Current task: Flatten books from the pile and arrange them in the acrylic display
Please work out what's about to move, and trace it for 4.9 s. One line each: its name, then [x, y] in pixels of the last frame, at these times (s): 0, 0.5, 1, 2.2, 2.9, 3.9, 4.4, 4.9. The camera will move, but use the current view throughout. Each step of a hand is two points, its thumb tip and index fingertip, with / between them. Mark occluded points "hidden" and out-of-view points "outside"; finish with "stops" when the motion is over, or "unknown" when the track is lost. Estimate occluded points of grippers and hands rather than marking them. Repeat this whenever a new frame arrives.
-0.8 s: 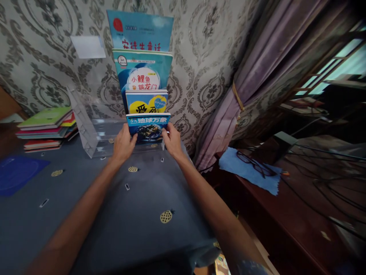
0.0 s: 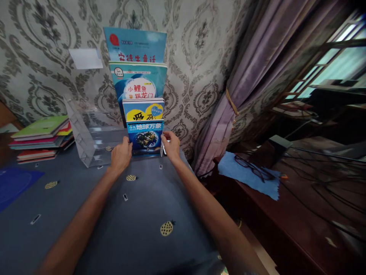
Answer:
thin dark blue booklet: [14, 186] [14, 186] [14, 186] [14, 186] [14, 186] [14, 186] [14, 186] outside
left hand: [131, 144]/[129, 143] [131, 143]/[129, 143] [130, 140]/[127, 142] [118, 150]/[117, 148] [56, 134]/[45, 128] [53, 135]/[52, 137] [41, 138]/[39, 138] [24, 178]/[12, 176]
right hand: [161, 135]/[161, 134] [161, 136]/[161, 134] [163, 132]/[162, 132] [168, 127]/[161, 121] [125, 199]/[116, 201] stops

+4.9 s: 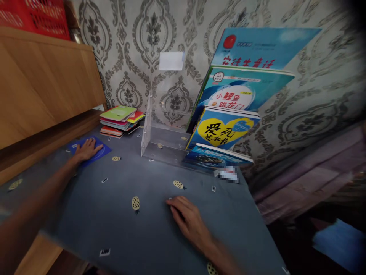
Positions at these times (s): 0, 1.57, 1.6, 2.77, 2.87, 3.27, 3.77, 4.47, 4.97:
thin dark blue booklet: [90, 150] [203, 217] [203, 217] [199, 216] [199, 216] [200, 217] [202, 217] [204, 220] [203, 221]
left hand: [101, 145]/[95, 140] [186, 198]/[192, 188] [185, 197]/[191, 186] [186, 190]/[187, 180] [186, 190]/[187, 180] [182, 192]/[185, 182] [172, 223]/[181, 214] [188, 206]/[192, 197] [192, 190]/[195, 181]
right hand: [173, 207]/[164, 206] [185, 201]/[176, 190] [185, 199]/[177, 187] [194, 193]/[195, 181] [194, 193]/[195, 181] [194, 192]/[195, 181] [194, 193]/[195, 181] [194, 193]/[195, 181] [197, 206]/[196, 191]

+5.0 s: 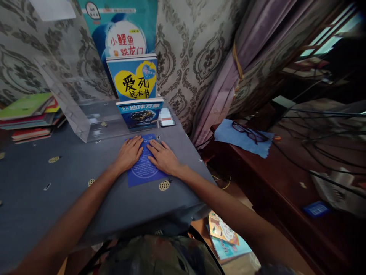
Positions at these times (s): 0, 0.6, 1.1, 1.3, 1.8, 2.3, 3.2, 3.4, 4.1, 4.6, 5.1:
thin dark blue booklet: [146, 162] [145, 160] [144, 160] [145, 160] [147, 163] [147, 165] [148, 206] [148, 207] [142, 142] [139, 111] [140, 110]
left hand: [142, 147]/[144, 139] [142, 148]/[143, 139] [142, 148]/[144, 140] [141, 148]/[144, 140] [141, 147]/[144, 140] [141, 150]/[145, 142] [142, 192]/[151, 178] [143, 193]/[151, 179] [127, 152]/[134, 150] [126, 120]/[127, 123] [123, 114]/[126, 113]
right hand: [148, 156]/[146, 145] [143, 198]/[135, 182] [142, 172]/[133, 172] [143, 160]/[136, 161] [149, 142]/[142, 140] [148, 150]/[144, 141] [169, 225]/[149, 204] [164, 214]/[150, 210] [157, 141]/[156, 145] [156, 111]/[153, 115] [154, 106]/[151, 107]

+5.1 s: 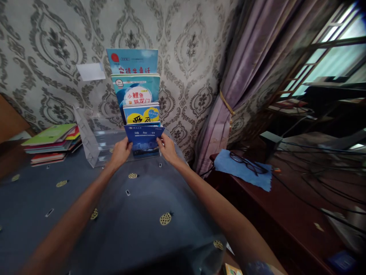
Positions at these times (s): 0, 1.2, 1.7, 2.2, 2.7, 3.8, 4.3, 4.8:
lime green book: [50, 134] [50, 134] [50, 134] [50, 134] [51, 133] [73, 199] [115, 204] [140, 207]
left hand: [131, 143]/[133, 142] [133, 150]/[131, 147] [132, 152]/[132, 150] [76, 163]/[81, 160] [54, 143]/[57, 140] [66, 182]/[68, 176] [95, 211]/[95, 199] [131, 216]/[133, 197]
right hand: [157, 138]/[154, 139] [160, 142]/[159, 142] [160, 145]/[159, 142] [159, 166]/[158, 163] [159, 166]/[157, 166] [158, 169]/[156, 168] [158, 170]/[154, 169] [158, 171]/[153, 170]

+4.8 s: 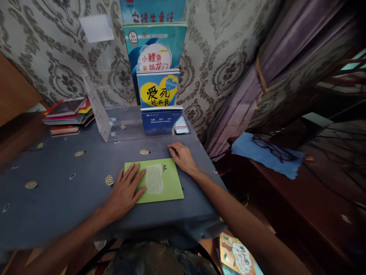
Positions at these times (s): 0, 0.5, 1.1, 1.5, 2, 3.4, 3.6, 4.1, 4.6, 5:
lime green book: [153, 180] [159, 169] [160, 169] [162, 169] [156, 177] [157, 177] [157, 177] [154, 173] [157, 173] [159, 172]
left hand: [144, 187]/[145, 171] [154, 171]/[154, 158] [154, 168]/[153, 156] [153, 187]/[157, 169] [151, 159]/[155, 152] [139, 162]/[140, 151] [139, 163]/[140, 151] [152, 149]/[157, 147] [169, 150]/[169, 150] [167, 148]/[169, 150]
right hand: [171, 149]/[165, 148] [154, 158]/[147, 153] [164, 161]/[161, 152] [173, 163]/[170, 154] [176, 185]/[173, 184] [163, 155]/[159, 148] [163, 155]/[159, 149] [178, 143]/[173, 141] [181, 142]/[177, 147] [181, 142]/[178, 149]

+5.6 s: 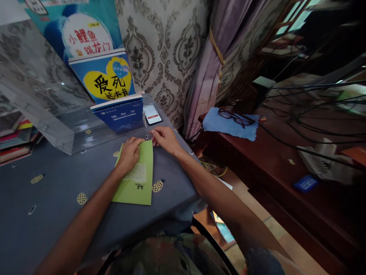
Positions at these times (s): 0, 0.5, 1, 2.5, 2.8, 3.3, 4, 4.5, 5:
lime green book: [134, 173] [134, 172] [134, 175] [110, 170] [111, 170] [112, 171] [113, 172] [125, 163] [125, 162]
left hand: [138, 145]/[147, 142] [137, 144]/[145, 142] [148, 152]/[144, 142] [126, 176]/[135, 158] [126, 178]/[135, 159] [132, 174]/[137, 153] [127, 168]/[132, 155] [117, 163]/[122, 154] [116, 163]/[122, 154]
right hand: [151, 131]/[148, 136] [151, 132]/[149, 138] [148, 144]/[142, 139] [135, 156]/[141, 159] [132, 151]/[139, 158] [137, 162]/[134, 155] [136, 154]/[137, 152] [135, 171]/[135, 165] [123, 186]/[122, 187]

